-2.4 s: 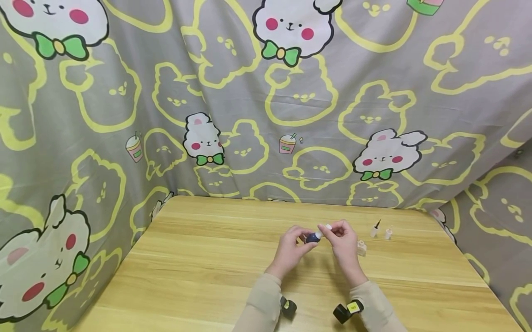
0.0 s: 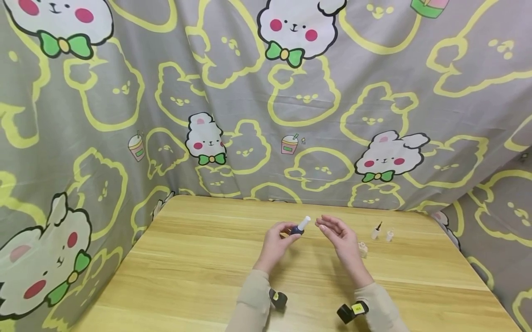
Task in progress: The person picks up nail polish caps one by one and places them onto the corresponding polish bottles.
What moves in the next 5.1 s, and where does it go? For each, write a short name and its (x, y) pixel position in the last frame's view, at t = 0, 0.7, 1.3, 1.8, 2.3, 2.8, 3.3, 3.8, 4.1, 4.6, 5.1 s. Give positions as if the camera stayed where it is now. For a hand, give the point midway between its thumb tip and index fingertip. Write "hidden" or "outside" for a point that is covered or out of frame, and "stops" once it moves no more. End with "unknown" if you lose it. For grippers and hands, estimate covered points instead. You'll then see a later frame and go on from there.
dark blue nail polish bottle: (297, 231) (275, 225) (260, 218) (260, 211) (264, 213) stops
white cap of the blue polish: (305, 222) (279, 216) (263, 209) (261, 203) (264, 205) stops
left hand: (301, 232) (276, 225) (262, 219) (261, 213) (264, 215) (266, 218) (266, 217) (266, 217) (265, 216) (258, 217) (267, 221)
right hand: (322, 222) (339, 215) (355, 225) (373, 237) (390, 248) (401, 250) (403, 250) (402, 245) (400, 242) (399, 237) (395, 234)

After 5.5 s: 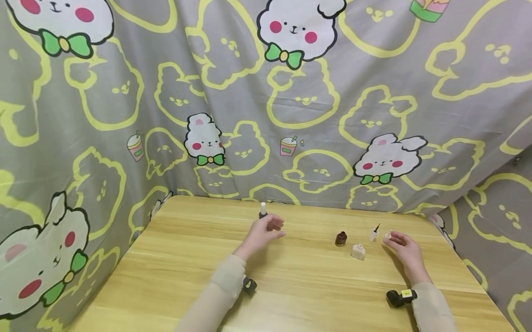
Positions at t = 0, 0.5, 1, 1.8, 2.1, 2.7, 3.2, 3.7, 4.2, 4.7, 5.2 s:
pale beige nail polish bottle: (358, 252) (358, 252) (358, 252) (358, 252) (358, 252) (359, 251) (361, 253) (363, 256) (363, 260) (351, 259) (340, 257)
white cap of the beige polish: (387, 237) (388, 237) (388, 238) (392, 239) (394, 240) (396, 246) (398, 245) (398, 243) (393, 242) (387, 243) (379, 244)
left hand: (285, 229) (312, 241) (338, 249) (357, 255) (360, 254) (363, 252) (365, 257) (366, 259) (365, 263) (355, 262) (344, 261)
right hand: (390, 238) (390, 239) (390, 239) (394, 241) (395, 242) (395, 247) (398, 247) (397, 245) (393, 243) (388, 245) (378, 247)

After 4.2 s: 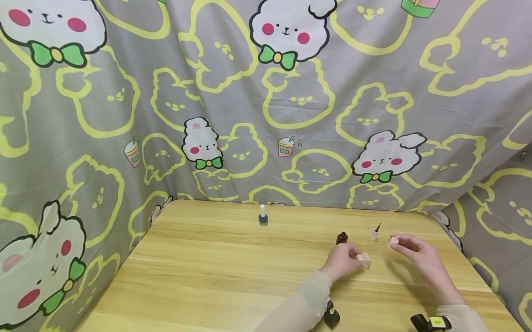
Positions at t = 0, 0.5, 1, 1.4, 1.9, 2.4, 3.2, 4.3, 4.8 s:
pale beige nail polish bottle: (363, 260) (352, 260) (340, 258) (332, 258) (330, 256) (329, 255) (329, 255) (332, 262) (334, 265)
white cap of the beige polish: (393, 242) (387, 242) (378, 244) (369, 247) (362, 250) (358, 251) (358, 253) (352, 260) (349, 263)
left hand: (366, 263) (355, 263) (344, 262) (335, 262) (333, 260) (332, 258) (333, 258) (338, 266) (341, 270)
right hand: (394, 242) (388, 244) (378, 246) (370, 249) (362, 253) (358, 253) (357, 255) (351, 264) (347, 268)

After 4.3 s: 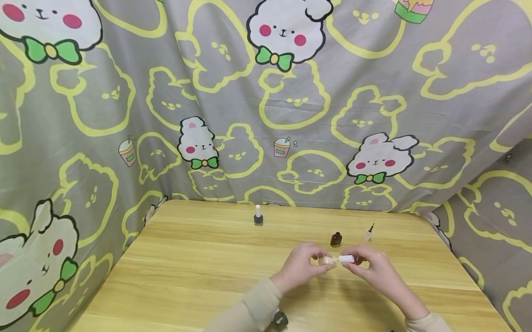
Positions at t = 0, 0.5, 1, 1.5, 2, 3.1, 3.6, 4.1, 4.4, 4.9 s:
white cap of the beige polish: (347, 259) (343, 263) (342, 264) (336, 255) (339, 257) (344, 258) (340, 254) (340, 255) (341, 256) (344, 258)
right hand: (346, 263) (341, 267) (340, 269) (345, 253) (340, 253) (346, 259) (344, 249) (341, 254) (342, 256) (344, 260)

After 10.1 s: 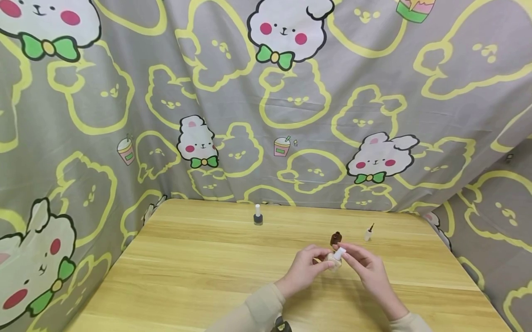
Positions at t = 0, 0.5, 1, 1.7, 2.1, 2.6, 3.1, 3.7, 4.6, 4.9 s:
pale beige nail polish bottle: (333, 260) (334, 261) (335, 263) (332, 259) (324, 250) (307, 233) (290, 220) (266, 212) (241, 212) (241, 217)
white cap of the beige polish: (340, 253) (341, 254) (342, 256) (338, 253) (331, 242) (313, 225) (293, 211) (268, 203) (242, 204) (243, 208)
left hand: (337, 261) (337, 263) (337, 267) (335, 262) (327, 251) (310, 234) (292, 220) (267, 211) (241, 211) (241, 215)
right hand: (343, 251) (344, 255) (344, 257) (346, 253) (355, 248) (367, 243) (375, 240) (384, 240) (389, 242) (391, 242)

